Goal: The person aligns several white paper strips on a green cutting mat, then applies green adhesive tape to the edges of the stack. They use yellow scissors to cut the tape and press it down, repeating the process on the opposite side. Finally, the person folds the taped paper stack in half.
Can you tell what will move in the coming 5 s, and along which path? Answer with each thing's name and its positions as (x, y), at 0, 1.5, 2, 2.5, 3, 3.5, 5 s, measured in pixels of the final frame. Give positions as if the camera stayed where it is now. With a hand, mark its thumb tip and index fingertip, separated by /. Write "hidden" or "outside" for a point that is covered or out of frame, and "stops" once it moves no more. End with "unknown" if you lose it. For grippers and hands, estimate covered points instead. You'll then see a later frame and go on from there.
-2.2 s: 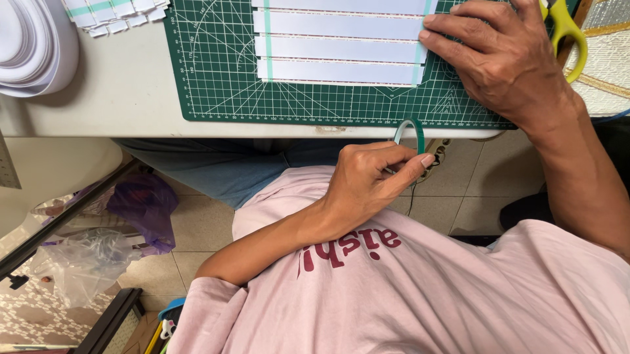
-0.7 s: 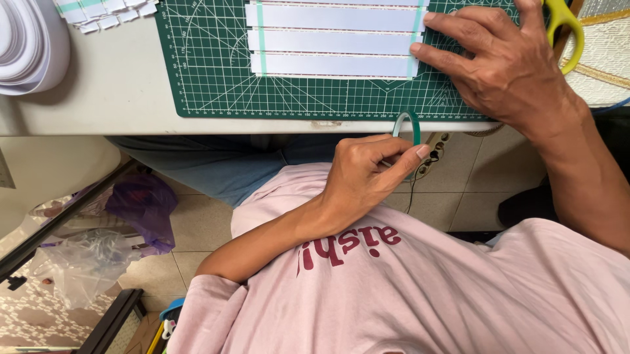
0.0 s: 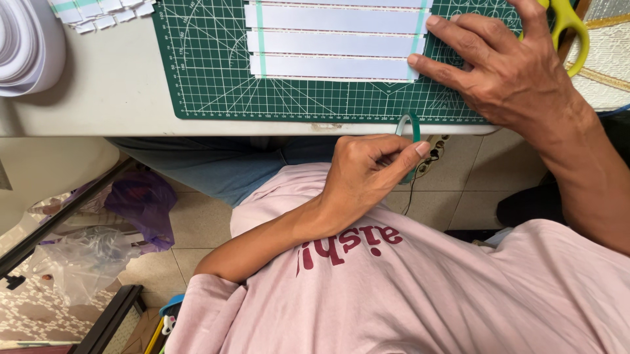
yellow-handled scissors: (562, 16) (562, 16) (562, 16) (562, 16) (562, 16) (562, 16) (544, 34)
left hand: (425, 147)/(419, 156) (422, 141)/(424, 150) (420, 145)/(420, 154) (420, 150)/(427, 149) (422, 147)/(428, 150) (422, 148)/(428, 150) (412, 150)/(420, 150)
right hand: (442, 69)/(417, 56) (435, 85)/(412, 70) (440, 88)/(412, 74) (440, 88)/(413, 75) (438, 89)/(408, 72) (438, 99)/(411, 82) (544, 38)/(550, 28)

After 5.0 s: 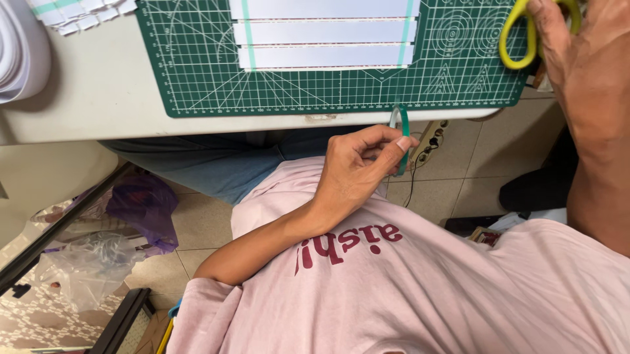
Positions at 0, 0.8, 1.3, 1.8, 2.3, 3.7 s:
green tape roll: (399, 140) (398, 139) (400, 137) (402, 138) (402, 140) (367, 149)
yellow-handled scissors: (537, 15) (545, 46) (534, 118) (500, 109) (497, 104) (563, 13)
left hand: (405, 142)/(415, 142) (407, 141)/(414, 139) (408, 143)/(416, 140) (408, 144)/(417, 139) (409, 144)/(417, 141) (373, 188)/(374, 174)
right hand: (541, 20)/(548, 10) (541, 51)/(536, 28) (569, 152)/(531, 124) (534, 132)/(505, 112) (528, 126)/(505, 108) (544, 28)/(565, 19)

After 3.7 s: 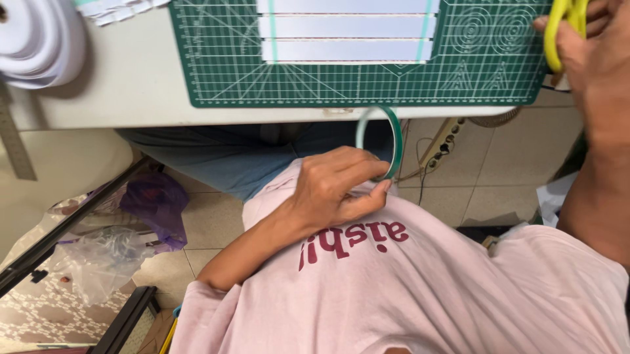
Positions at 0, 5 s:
green tape roll: (379, 144) (357, 130)
yellow-handled scissors: (567, 20) outside
left hand: (384, 181)/(385, 168) (368, 124)/(370, 135)

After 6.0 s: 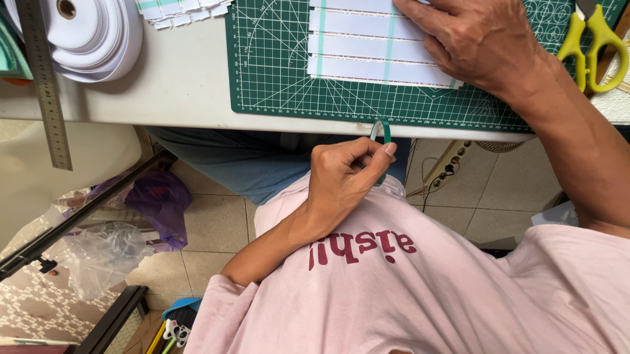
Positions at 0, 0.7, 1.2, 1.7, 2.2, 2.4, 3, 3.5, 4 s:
right hand: (427, 26)/(412, 5) (422, 34)/(406, 18) (423, 33)/(405, 18) (425, 46)/(408, 31) (415, 57)/(402, 39) (413, 55)/(396, 39) (418, 55)/(397, 38) (419, 59)/(396, 48) (414, 66)/(393, 59)

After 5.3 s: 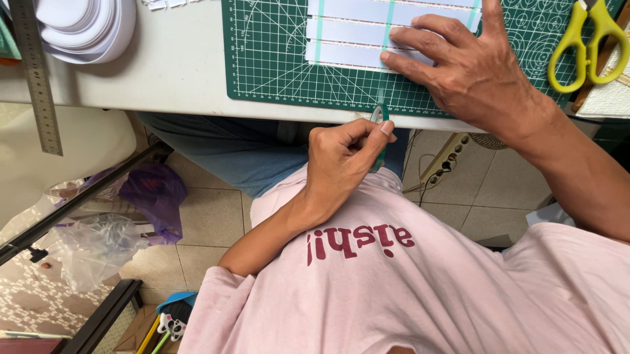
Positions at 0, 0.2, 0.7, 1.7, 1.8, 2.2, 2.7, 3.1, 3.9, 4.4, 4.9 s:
green tape roll: (379, 138) (379, 137) (379, 134) (375, 139) (375, 137) (379, 135) (382, 132) (381, 132) (380, 135) (381, 136) (233, 81)
yellow-handled scissors: (589, 18) (589, 18) (589, 18) (589, 18) (589, 18) (584, 41) (500, 122) (480, 125) (475, 111) (474, 109) (616, 24)
left hand: (390, 125)/(390, 136) (391, 131)/(392, 133) (387, 128)/(392, 128) (379, 129)/(387, 131) (379, 130)/(387, 130) (385, 131)/(387, 126) (389, 129)/(389, 126) (387, 130)/(387, 125) (386, 131)/(387, 128) (386, 134)/(387, 131) (266, 115)/(259, 107)
right hand: (415, 66)/(394, 58) (418, 69)/(390, 63) (417, 73)/(384, 68) (512, 61)/(496, 34) (572, 64)/(579, 23) (566, 77)/(591, 52) (530, 177)/(483, 141) (513, 160)/(487, 142) (494, 142)/(481, 123) (494, 140)/(482, 121) (571, 60)/(584, 47)

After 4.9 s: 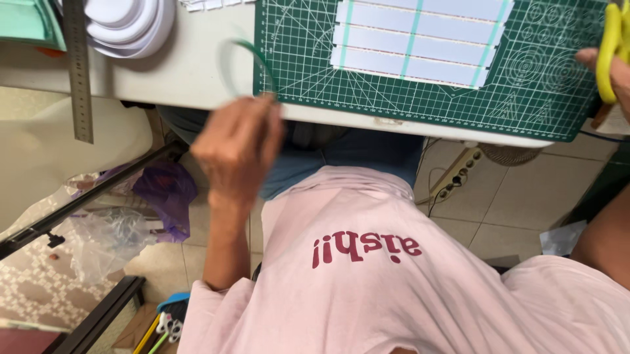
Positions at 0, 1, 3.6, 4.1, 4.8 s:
green tape roll: (249, 74) (195, 63) stops
yellow-handled scissors: (614, 39) (608, 58) stops
taped sheet of white paper strips: (417, 34) (417, 34) outside (394, 63) (365, 40)
left hand: (278, 108)/(272, 99) (278, 21)/outside (336, 19)/(335, 4) (342, 128)/(350, 118) (294, 56)/(301, 56)
right hand: (571, 73)/(584, 62) outside unknown

